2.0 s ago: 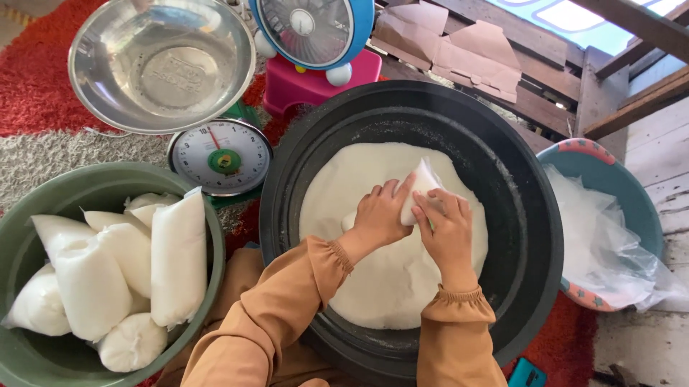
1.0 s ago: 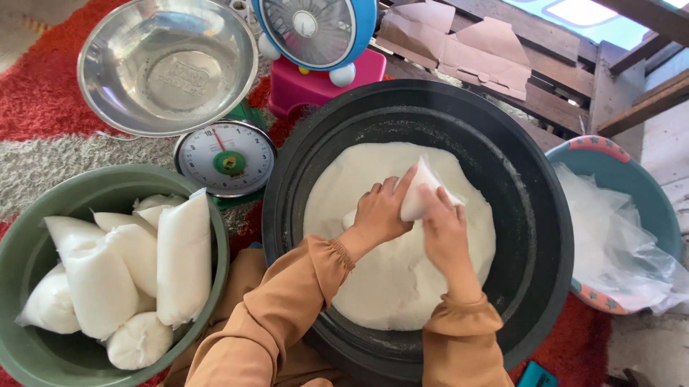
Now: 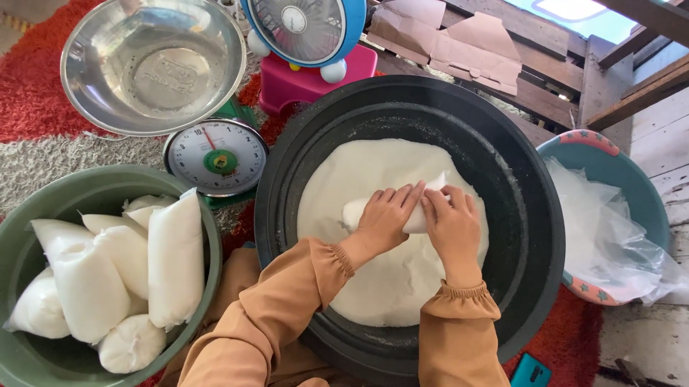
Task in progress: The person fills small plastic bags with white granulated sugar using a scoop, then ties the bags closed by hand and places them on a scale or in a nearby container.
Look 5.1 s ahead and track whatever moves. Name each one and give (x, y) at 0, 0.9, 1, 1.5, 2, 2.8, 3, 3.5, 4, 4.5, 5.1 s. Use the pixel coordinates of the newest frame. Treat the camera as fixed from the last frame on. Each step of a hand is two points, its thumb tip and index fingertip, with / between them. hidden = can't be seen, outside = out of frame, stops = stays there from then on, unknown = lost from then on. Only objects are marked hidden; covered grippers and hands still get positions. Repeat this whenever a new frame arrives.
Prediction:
filled white sugar bag: (401, 211) (415, 219) (417, 218) (416, 207) (388, 195) outside (2, 345) (37, 347) stops
left hand: (400, 231)/(421, 185) (426, 215)/(417, 182) (422, 207)/(419, 194) (408, 180)/(427, 190) (360, 173)/(390, 189) outside outside (95, 350)/(87, 308) (391, 229)/(394, 207) (390, 236)/(393, 219) (390, 241)/(396, 221)
right hand: (424, 198)/(427, 193) (654, 312)/(667, 312) (617, 270)/(602, 276) (472, 202)/(487, 187) (437, 224)/(444, 209) (422, 224)/(426, 213) (423, 224)/(426, 213) (452, 204)/(451, 207) (581, 244)/(598, 236) (572, 253)/(593, 250) (591, 242)/(584, 247)

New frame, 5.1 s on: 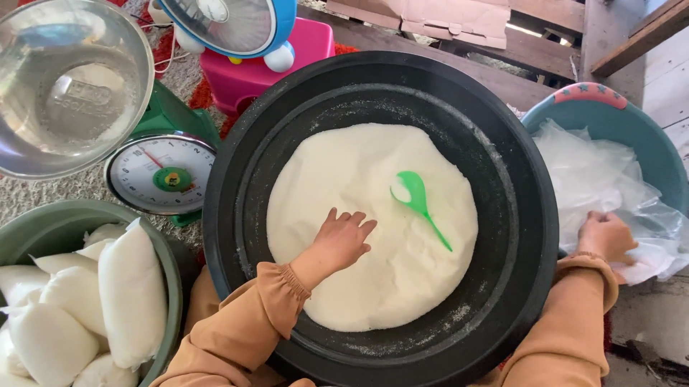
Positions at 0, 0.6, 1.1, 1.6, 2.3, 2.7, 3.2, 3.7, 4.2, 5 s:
clear plastic bag: (622, 231) (586, 190) (382, 185) (379, 201) (376, 210) (372, 218) (352, 184) (348, 184) (351, 183) (365, 191)
green plastic scoop: (417, 200) (417, 200) (417, 200) (417, 200) (417, 200) (417, 200) (409, 194) (413, 192) (410, 199) (392, 208)
left hand: (366, 247)/(371, 223) (370, 222)/(375, 205) (329, 170)/(334, 163) (299, 151)/(305, 150) (387, 230)/(382, 223) (378, 210)/(367, 208) (342, 168)/(334, 172) (341, 169)/(334, 173) (343, 169)/(335, 173) (353, 176)/(348, 179)
right hand: (597, 217)/(591, 222) (620, 224)/(629, 207) (430, 200)/(427, 189) (444, 216)/(447, 208) (402, 194)/(408, 182) (392, 205)/(405, 179) (411, 219)/(410, 216) (409, 218)/(409, 218) (419, 200)/(419, 198) (415, 210)/(408, 205)

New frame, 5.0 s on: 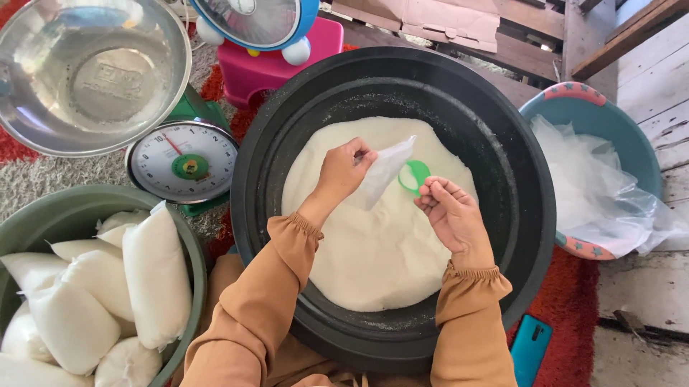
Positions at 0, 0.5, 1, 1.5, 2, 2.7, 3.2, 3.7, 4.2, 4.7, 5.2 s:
clear plastic bag: (385, 170) (384, 167) (385, 167) (382, 169) (386, 172) (392, 186) (405, 173) (387, 174) (349, 123) (357, 124) (368, 138)
green plastic scoop: (417, 180) (417, 180) (417, 180) (417, 180) (417, 180) (417, 180) (417, 180) (417, 180) (397, 184) (316, 244) (331, 216)
left hand: (375, 155)/(370, 159) (373, 153)/(368, 157) (372, 153)/(367, 157) (372, 153)/(367, 158) (370, 166)/(373, 161) (377, 174)/(389, 175) (394, 188)/(390, 169) (362, 165)/(377, 155) (324, 130)/(338, 108) (337, 134)/(349, 106) (346, 148)/(364, 117)
right hand: (435, 184)/(428, 180) (434, 184)/(424, 175) (428, 191)/(424, 183) (432, 185)/(425, 181) (434, 186)/(423, 176) (512, 94)/(509, 102) (408, 167)/(429, 149) (429, 207)/(442, 198) (426, 206)/(427, 198) (351, 249)/(346, 248) (369, 227)/(371, 227)

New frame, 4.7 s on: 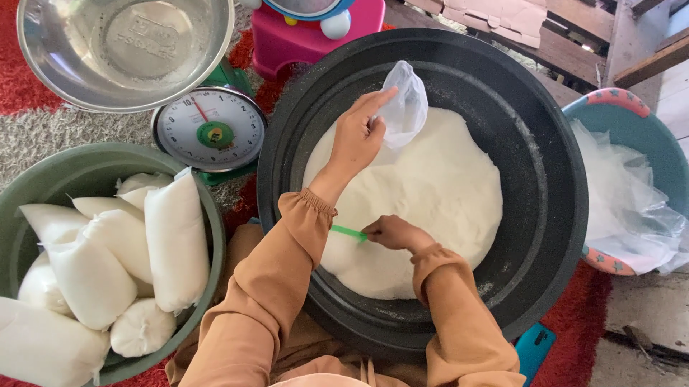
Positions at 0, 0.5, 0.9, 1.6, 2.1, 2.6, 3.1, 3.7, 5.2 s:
clear plastic bag: (401, 111) (409, 127) (400, 136) (433, 189) (428, 193) (423, 182) (412, 156) (413, 151) (413, 161)
green plastic scoop: (342, 230) (358, 203) (365, 245) (460, 182) (441, 195) (434, 192) (464, 167) (370, 221) (419, 158)
left hand: (377, 119)/(395, 90) (384, 135)/(408, 104) (377, 141)/(401, 112) (418, 184)/(433, 163) (419, 198)/(437, 164) (415, 188)/(425, 148) (396, 161)/(409, 127) (390, 160)/(411, 129) (403, 173)/(407, 127)
right hand: (370, 237)/(364, 236) (389, 217)/(390, 217) (400, 234)/(392, 236) (500, 211)/(490, 197) (466, 211)/(459, 206) (446, 209)/(444, 192) (482, 198)/(484, 181) (397, 224)/(394, 220) (446, 195)/(449, 177)

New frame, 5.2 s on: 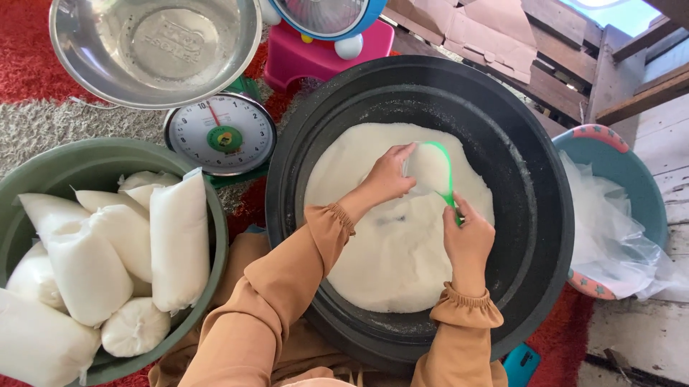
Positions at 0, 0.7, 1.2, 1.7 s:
green plastic scoop: (436, 172) (450, 161) (468, 171) (425, 248)
left hand: (410, 187)/(416, 145) (410, 186)/(421, 151) (403, 187)/(418, 155) (405, 189)/(423, 159)
right hand: (449, 211)/(452, 195) (435, 191)/(446, 191) (472, 205)/(475, 206) (440, 264)/(439, 262)

